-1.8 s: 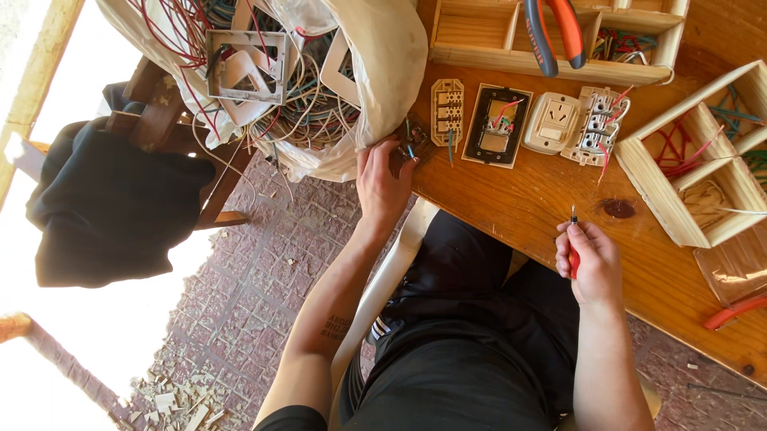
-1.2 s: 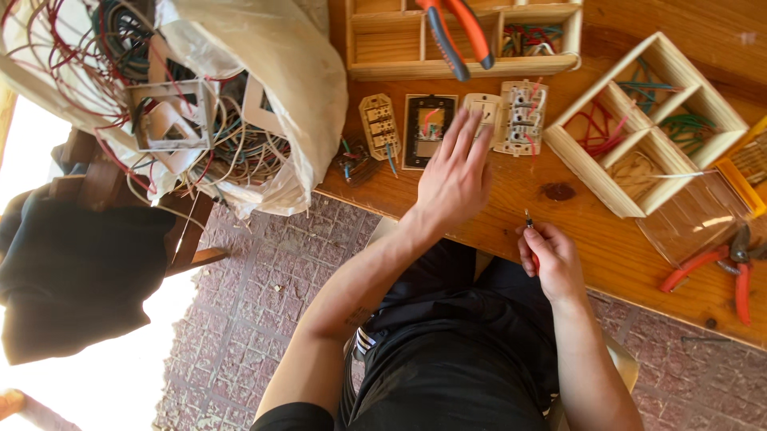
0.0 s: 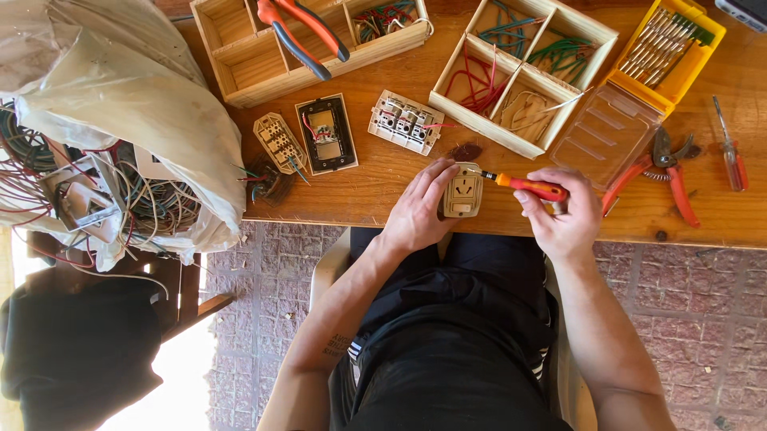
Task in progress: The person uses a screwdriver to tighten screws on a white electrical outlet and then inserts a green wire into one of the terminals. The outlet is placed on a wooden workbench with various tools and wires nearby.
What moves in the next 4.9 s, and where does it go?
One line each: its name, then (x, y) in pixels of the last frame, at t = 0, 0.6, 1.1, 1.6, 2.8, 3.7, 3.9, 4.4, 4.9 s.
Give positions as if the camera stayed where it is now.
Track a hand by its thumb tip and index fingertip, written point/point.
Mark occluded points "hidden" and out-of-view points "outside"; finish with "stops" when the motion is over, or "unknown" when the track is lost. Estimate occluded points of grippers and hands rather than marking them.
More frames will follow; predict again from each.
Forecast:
red and yellow screwdriver: (525, 184) (495, 170) (479, 163) (477, 165) (477, 164) (474, 162) (477, 165) stops
right hand: (522, 188)/(547, 171) (484, 170)/(493, 152) (477, 167)/(471, 138) (475, 172)/(474, 154) (478, 167)/(477, 154) (476, 163)/(474, 155) (474, 173)/(483, 158) (480, 161)/(480, 149) (477, 174)/(484, 161)

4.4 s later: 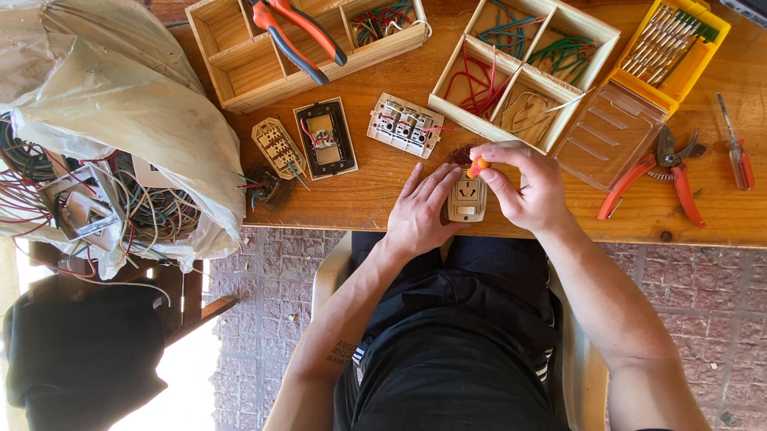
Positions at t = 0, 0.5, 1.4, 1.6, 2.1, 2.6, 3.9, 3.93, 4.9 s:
red and yellow screwdriver: (477, 168) (479, 173) (478, 172) (476, 170) (479, 166) (478, 170) (481, 173) (484, 176) (469, 226)
right hand: (479, 167)/(479, 155) (477, 180)/(483, 167) (481, 175)/(484, 164) (489, 168)/(481, 162) (487, 167)/(482, 156) (485, 173)/(484, 162) (483, 175)/(486, 162) (485, 180)/(488, 166) (468, 234)/(467, 227)

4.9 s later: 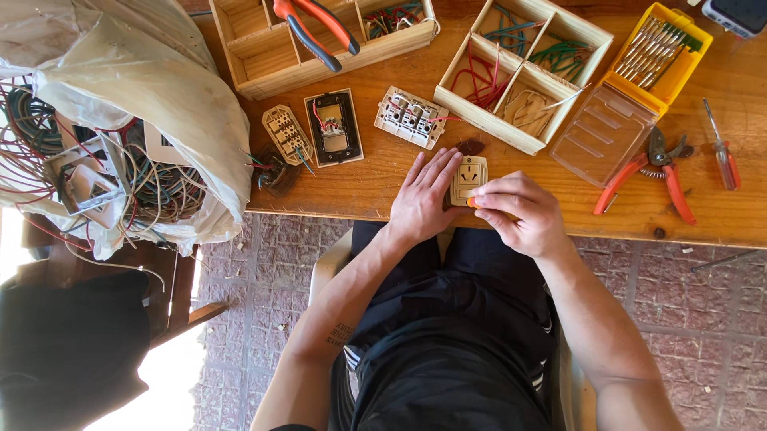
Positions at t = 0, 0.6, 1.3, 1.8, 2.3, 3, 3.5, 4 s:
red and yellow screwdriver: (473, 201) (484, 216) (486, 204) (486, 207) (481, 203) (475, 214) (471, 214) (477, 210)
right hand: (473, 209)/(472, 202) (471, 234)/(482, 217) (486, 214)/(486, 200) (479, 218)/(485, 200) (484, 208)/(486, 199) (466, 232)/(470, 217) (473, 221)/(460, 217) (480, 218)/(469, 204)

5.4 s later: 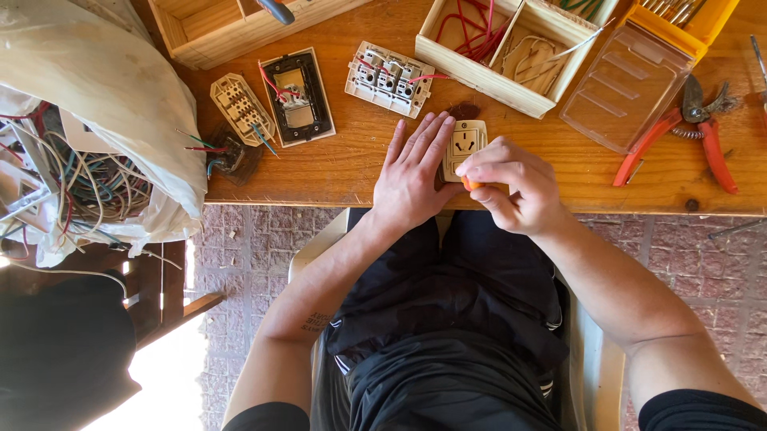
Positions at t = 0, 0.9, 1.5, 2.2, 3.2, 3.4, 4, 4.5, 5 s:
red and yellow screwdriver: (470, 182) (477, 180) (475, 181) (493, 172) (474, 165) (470, 176) (484, 169) (478, 168) (477, 179)
right hand: (467, 195)/(462, 175) (480, 196)/(473, 179) (478, 192)/(469, 174) (510, 183)/(500, 167) (471, 174)/(465, 153) (469, 187)/(457, 169) (494, 174)/(485, 156) (477, 175)/(468, 161) (469, 198)/(469, 183)

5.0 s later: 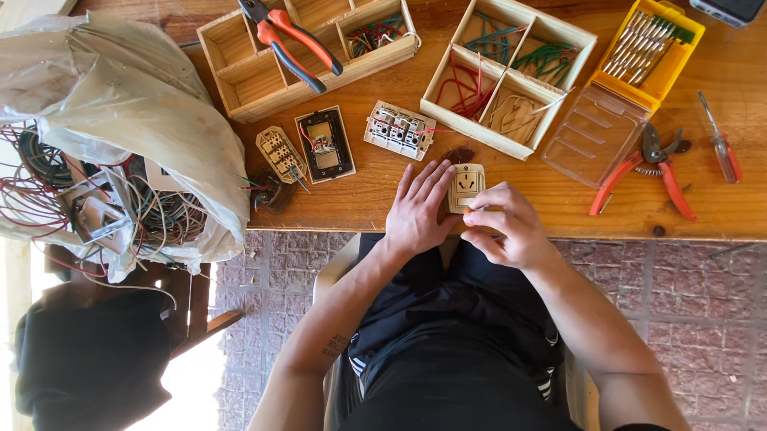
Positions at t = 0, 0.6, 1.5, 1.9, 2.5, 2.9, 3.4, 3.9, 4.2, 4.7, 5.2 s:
red and yellow screwdriver: (469, 215) (468, 212) (473, 211) (480, 210) (479, 213) (484, 213) (475, 218) (478, 216) (476, 214) stops
right hand: (463, 230)/(463, 219) (475, 217)/(466, 211) (473, 224)/(473, 212) (470, 215)/(477, 206) (472, 217)/(482, 211) (479, 218)/(491, 213) (469, 221)/(477, 217) (472, 218)/(480, 214) (467, 215)/(482, 207) (469, 212)/(467, 202) (472, 215)/(472, 205)

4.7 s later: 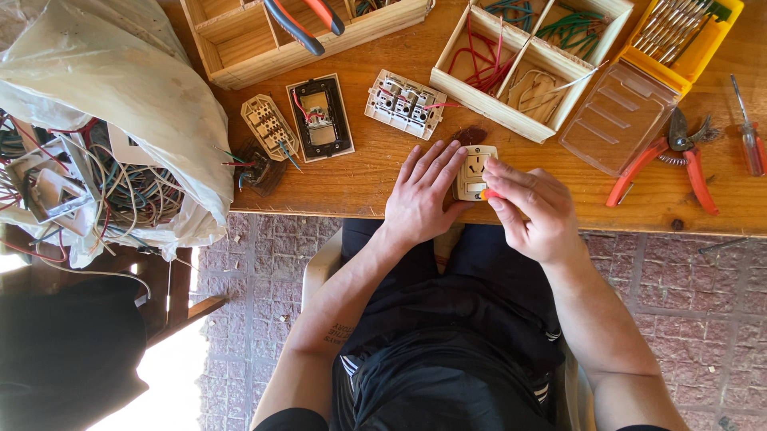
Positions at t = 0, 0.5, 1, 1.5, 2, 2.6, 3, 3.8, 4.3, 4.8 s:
red and yellow screwdriver: (489, 194) (490, 194) (489, 195) (488, 196) (496, 197) (590, 156) (648, 123) (589, 154) (514, 163) (507, 156)
left hand: (473, 206)/(464, 148) (473, 205)/(464, 149) (473, 207)/(465, 149) (474, 206)/(465, 148) (473, 207)/(465, 149) (469, 200)/(464, 150) (474, 198)/(465, 153) (473, 211)/(477, 160) stops
right hand: (487, 194)/(485, 183) (490, 198)/(491, 187) (489, 200)/(488, 188) (494, 206)/(491, 194) (486, 201)/(502, 191) (599, 158)/(635, 151) (655, 124)/(696, 116) (584, 159)/(616, 150) (506, 171)/(523, 163) (499, 164)/(511, 153)

